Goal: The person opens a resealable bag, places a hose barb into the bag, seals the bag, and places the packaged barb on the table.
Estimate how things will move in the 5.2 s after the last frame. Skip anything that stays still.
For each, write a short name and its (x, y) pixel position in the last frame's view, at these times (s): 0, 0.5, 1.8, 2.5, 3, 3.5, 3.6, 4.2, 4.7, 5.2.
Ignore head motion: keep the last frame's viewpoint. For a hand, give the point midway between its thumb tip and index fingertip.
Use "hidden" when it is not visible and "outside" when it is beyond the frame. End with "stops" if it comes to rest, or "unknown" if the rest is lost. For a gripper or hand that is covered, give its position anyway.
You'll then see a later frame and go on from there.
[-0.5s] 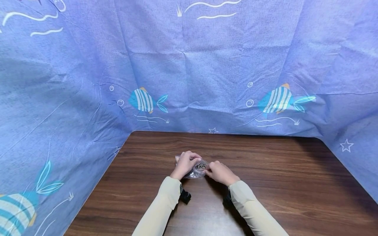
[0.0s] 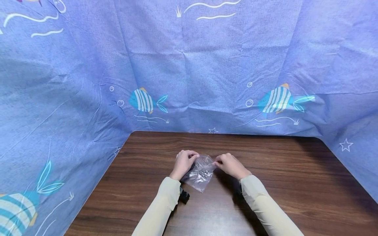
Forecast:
clear resealable plastic bag: (200, 172) (210, 167) (213, 161) stops
metal hose barb: (204, 173) (211, 174) (214, 174) stops
left hand: (199, 156) (203, 153) (203, 151) (205, 151) (208, 151) (208, 151) (208, 151) (210, 152) stops
right hand: (215, 166) (223, 159) (225, 153) (225, 153) (223, 154) (223, 153) (223, 153) (220, 154) (217, 153) (217, 154)

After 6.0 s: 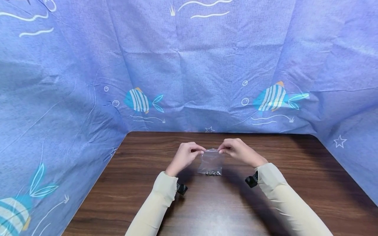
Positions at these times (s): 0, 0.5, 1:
clear resealable plastic bag: (211, 162) (214, 170) (215, 167)
metal hose barb: (213, 173) (217, 182) (217, 182)

